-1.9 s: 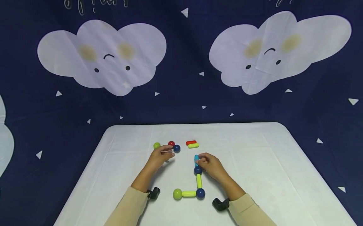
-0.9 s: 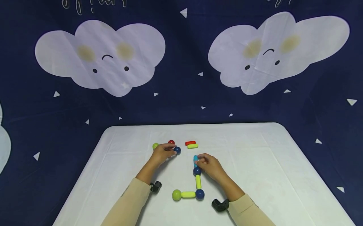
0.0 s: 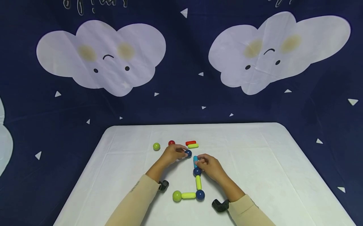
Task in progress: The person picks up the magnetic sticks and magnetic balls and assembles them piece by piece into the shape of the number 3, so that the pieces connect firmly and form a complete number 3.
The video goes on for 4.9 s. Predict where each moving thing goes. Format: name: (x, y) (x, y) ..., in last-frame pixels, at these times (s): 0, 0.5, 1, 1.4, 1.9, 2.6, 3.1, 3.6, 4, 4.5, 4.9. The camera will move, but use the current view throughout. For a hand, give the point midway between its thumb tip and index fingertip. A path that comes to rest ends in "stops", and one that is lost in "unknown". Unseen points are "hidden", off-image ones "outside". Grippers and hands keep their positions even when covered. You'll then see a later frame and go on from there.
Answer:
yellow-green magnetic stick: (193, 146) (193, 146) (193, 146) (193, 146) (193, 146) (193, 146) (193, 146) (193, 146) (194, 147) (188, 151) (185, 154)
left hand: (188, 153) (194, 152) (195, 153) (195, 153) (195, 153) (194, 151) (191, 147) (192, 147) (191, 149) (185, 153) (182, 156)
right hand: (197, 161) (197, 161) (197, 161) (197, 161) (198, 158) (198, 154) stops

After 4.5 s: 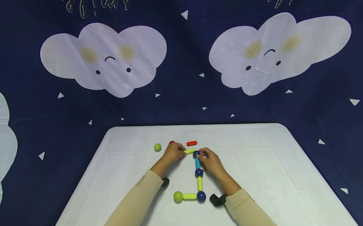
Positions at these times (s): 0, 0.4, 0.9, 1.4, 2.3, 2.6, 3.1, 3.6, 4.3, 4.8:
left hand: (186, 154) (183, 157) (185, 157) (184, 155) (185, 154) (184, 154) (182, 151) (175, 144) (173, 145) (176, 148)

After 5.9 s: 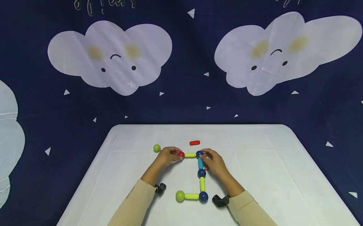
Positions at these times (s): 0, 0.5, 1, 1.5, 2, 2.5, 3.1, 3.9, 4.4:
red magnetic stick: (195, 143) (195, 143) (195, 143) (195, 143) (195, 143) (195, 143) (195, 143) (193, 144) (186, 146)
left hand: (182, 155) (182, 155) (182, 155) (183, 153) (183, 146) (188, 144) (191, 143) (191, 145) (183, 148)

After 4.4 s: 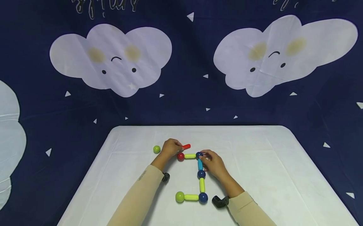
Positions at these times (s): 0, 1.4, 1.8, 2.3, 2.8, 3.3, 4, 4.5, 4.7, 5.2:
red magnetic stick: (185, 147) (175, 171) (184, 175) (191, 175) stops
left hand: (183, 149) (172, 173) (180, 177) (187, 175) stops
right hand: (200, 155) (201, 155) (200, 155) (201, 155) (201, 155) (201, 155) (203, 154) (204, 162) (204, 166) (202, 172)

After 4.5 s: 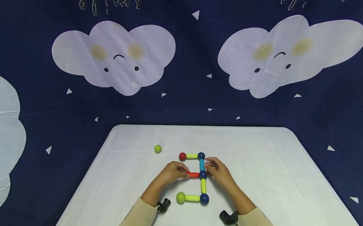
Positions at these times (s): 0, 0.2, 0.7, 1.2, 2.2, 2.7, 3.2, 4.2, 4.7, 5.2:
lime green magnetic ball: (158, 149) (158, 149) (158, 149) (158, 149) (158, 149) (158, 149) (161, 157) (176, 173) (182, 175) (182, 175)
left hand: (189, 176) (189, 176) (189, 175) (186, 172) (157, 148) (159, 149) (162, 157) (177, 174) (184, 176) (184, 175)
right hand: (206, 163) (206, 167) (203, 173) stops

